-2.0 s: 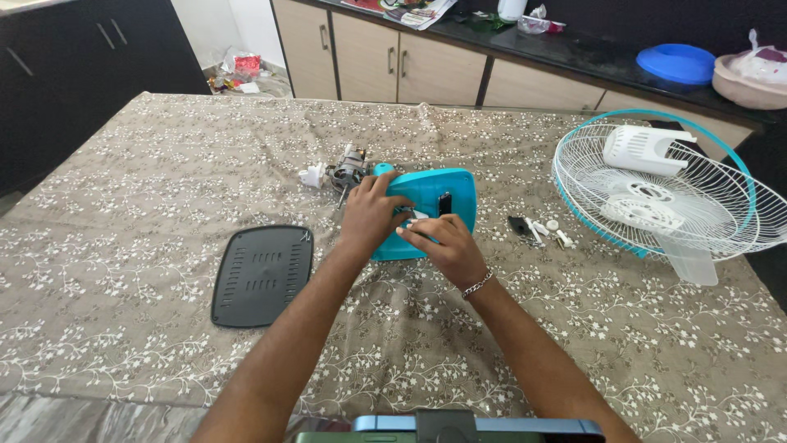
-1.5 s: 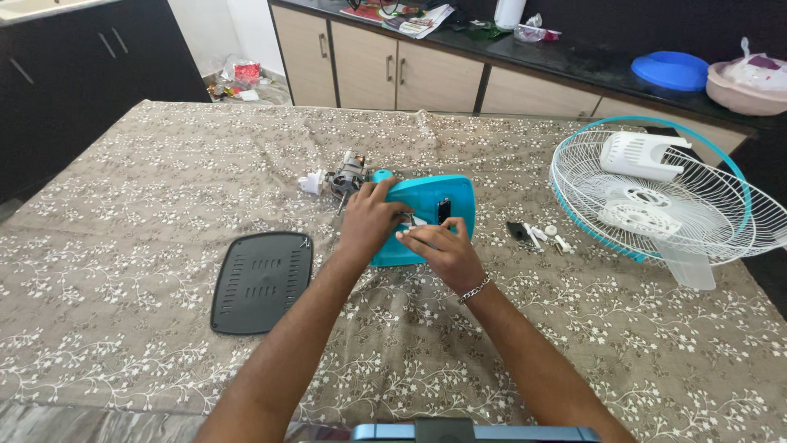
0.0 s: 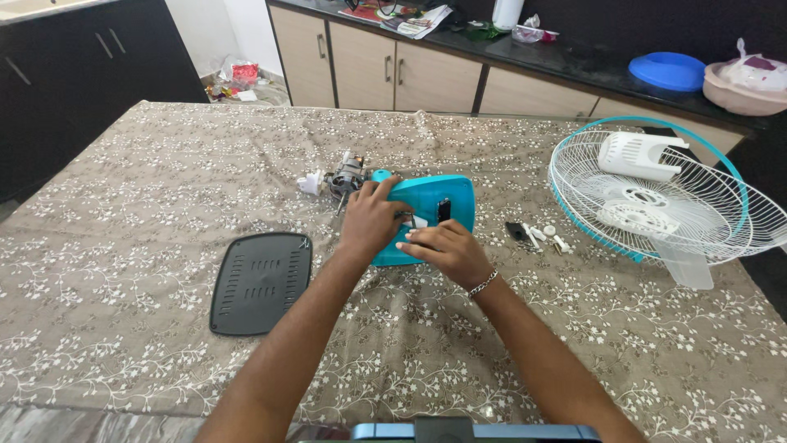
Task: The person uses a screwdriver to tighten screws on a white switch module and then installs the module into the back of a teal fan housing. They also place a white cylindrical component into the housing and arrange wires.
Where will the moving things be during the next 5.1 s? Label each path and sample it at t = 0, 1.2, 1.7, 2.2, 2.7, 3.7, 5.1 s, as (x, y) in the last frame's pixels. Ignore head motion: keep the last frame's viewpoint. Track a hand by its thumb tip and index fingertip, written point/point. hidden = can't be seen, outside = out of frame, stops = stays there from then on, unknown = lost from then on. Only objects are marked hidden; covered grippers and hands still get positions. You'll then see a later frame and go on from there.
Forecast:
green-handled screwdriver: (417, 233) (424, 233) (496, 252) (506, 284) stops
bunch of small screws: (303, 244) (303, 244) (303, 244) hidden hidden (302, 242) (405, 282)
left hand: (405, 222)/(409, 213) (406, 224)/(408, 213) (373, 216)/(361, 198) (328, 215)/(329, 209) (305, 251)/(311, 239) (304, 249)/(307, 240) (397, 281)/(397, 268)
right hand: (418, 252)/(400, 244) (422, 242)/(420, 223) (486, 254)/(485, 242) (496, 265)/(499, 254) (451, 275)/(455, 267) (410, 290)/(413, 284) (409, 272)/(396, 272)

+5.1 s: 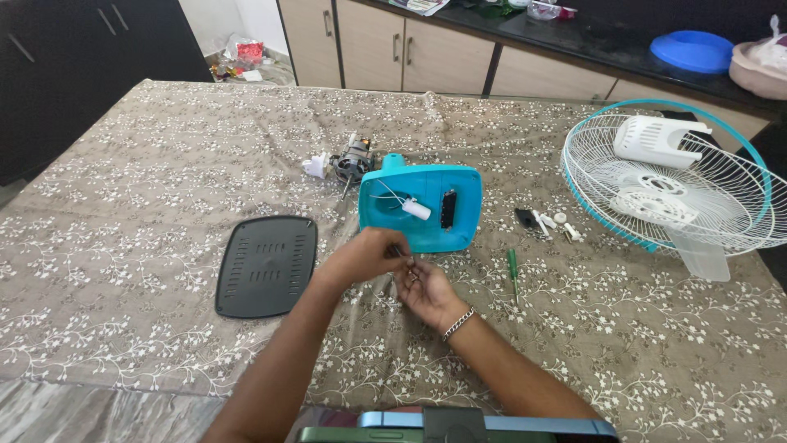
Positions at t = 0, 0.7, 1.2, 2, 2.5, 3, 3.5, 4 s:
black vented base cover: (267, 266) (267, 266) (267, 266) (267, 266) (267, 266) (271, 264) (270, 254) (325, 211)
bunch of small screws: (412, 267) (421, 269) (422, 268) (427, 271) hidden hidden hidden hidden
left hand: (404, 265)/(404, 253) (311, 228)/(307, 214) (305, 216)/(309, 205) (416, 272)/(415, 246) (346, 210)/(325, 199) (274, 243)/(225, 230) (238, 212)/(240, 216) (273, 179)/(265, 172)
right hand: (415, 256)/(403, 256) (436, 243)/(412, 249) (438, 242)/(411, 249) (441, 245)/(418, 250) (507, 215)/(506, 235) (510, 234)/(513, 235) (510, 239)/(517, 236) (473, 226)/(461, 235)

